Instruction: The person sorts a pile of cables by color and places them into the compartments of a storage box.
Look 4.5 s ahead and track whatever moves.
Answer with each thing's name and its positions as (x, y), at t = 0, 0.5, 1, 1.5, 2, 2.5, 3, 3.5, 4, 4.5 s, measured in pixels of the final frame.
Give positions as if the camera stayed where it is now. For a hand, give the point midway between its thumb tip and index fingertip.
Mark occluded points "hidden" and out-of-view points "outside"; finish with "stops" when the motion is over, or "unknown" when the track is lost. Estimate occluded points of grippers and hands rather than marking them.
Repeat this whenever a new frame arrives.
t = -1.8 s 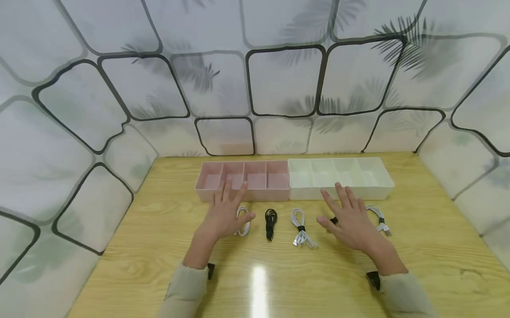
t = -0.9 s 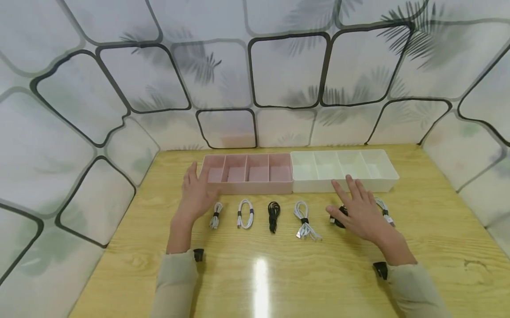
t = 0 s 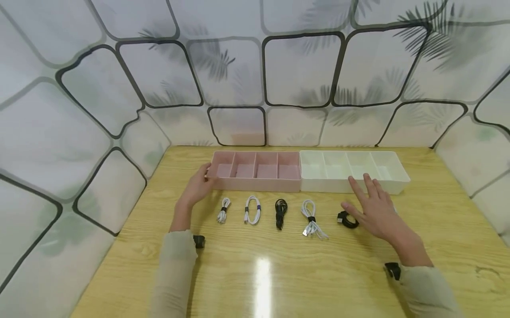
round coiled black cable: (349, 219) (349, 219) (349, 219) (349, 219) (349, 219) (351, 216) (349, 216) (344, 214) (336, 208) (324, 196)
right hand: (346, 190) (355, 189) (364, 193) (351, 204) (347, 208) (346, 208) (346, 206) (345, 203) (338, 198) (328, 187)

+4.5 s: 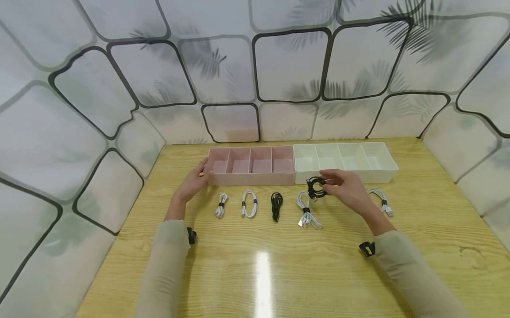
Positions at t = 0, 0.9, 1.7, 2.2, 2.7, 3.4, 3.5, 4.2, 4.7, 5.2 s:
round coiled black cable: (316, 187) (295, 162) (288, 160) (281, 168) stops
right hand: (320, 179) (301, 156) (293, 153) (293, 153) (293, 153) (294, 152) (294, 152) (294, 163) (288, 175) (285, 185)

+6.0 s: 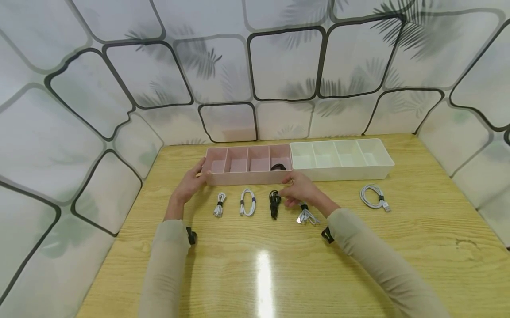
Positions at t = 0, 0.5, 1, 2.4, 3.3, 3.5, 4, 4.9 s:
oblong bundled black cable: (274, 204) (274, 204) (274, 204) (273, 202) (272, 199) (271, 197) (270, 189) (269, 174)
right hand: (280, 188) (278, 190) (276, 192) (275, 192) (273, 189) (272, 187) (273, 179) (273, 166)

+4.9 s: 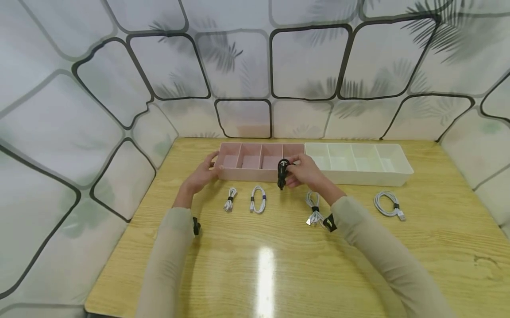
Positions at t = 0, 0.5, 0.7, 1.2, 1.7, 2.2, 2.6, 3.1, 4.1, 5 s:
oblong bundled black cable: (282, 173) (283, 162) (283, 161) (282, 159) (279, 158) (280, 155) (276, 161) stops
right hand: (287, 165) (288, 155) (288, 153) (286, 153) (284, 151) (286, 149) (286, 150) (285, 150) (290, 153) (299, 156)

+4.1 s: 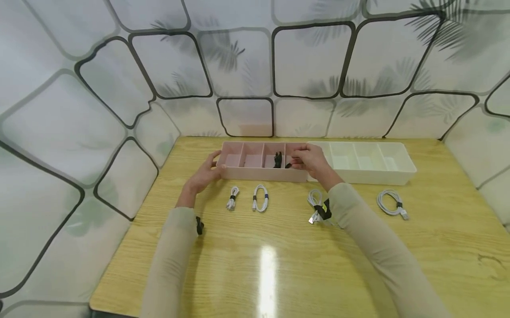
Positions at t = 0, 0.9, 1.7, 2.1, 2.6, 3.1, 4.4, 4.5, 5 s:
right hand: (292, 151) (301, 155) (317, 172) (322, 177) (318, 189) (315, 196) (314, 193) (314, 193) (316, 189)

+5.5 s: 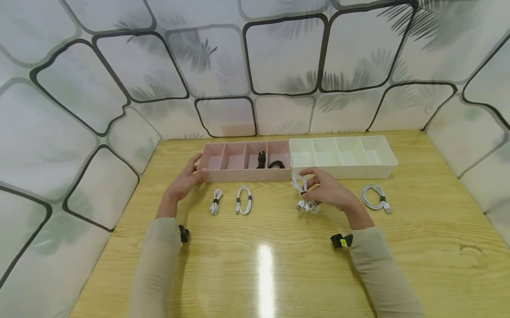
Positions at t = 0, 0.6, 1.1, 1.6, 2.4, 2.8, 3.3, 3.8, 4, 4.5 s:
white multi-plug cable with black strap: (304, 193) (310, 180) (312, 169) (311, 158) (310, 151) (305, 150) (302, 150) (301, 152) stops
right hand: (300, 184) (307, 171) (311, 159) (311, 149) (313, 141) (308, 139) (302, 139) (298, 143) stops

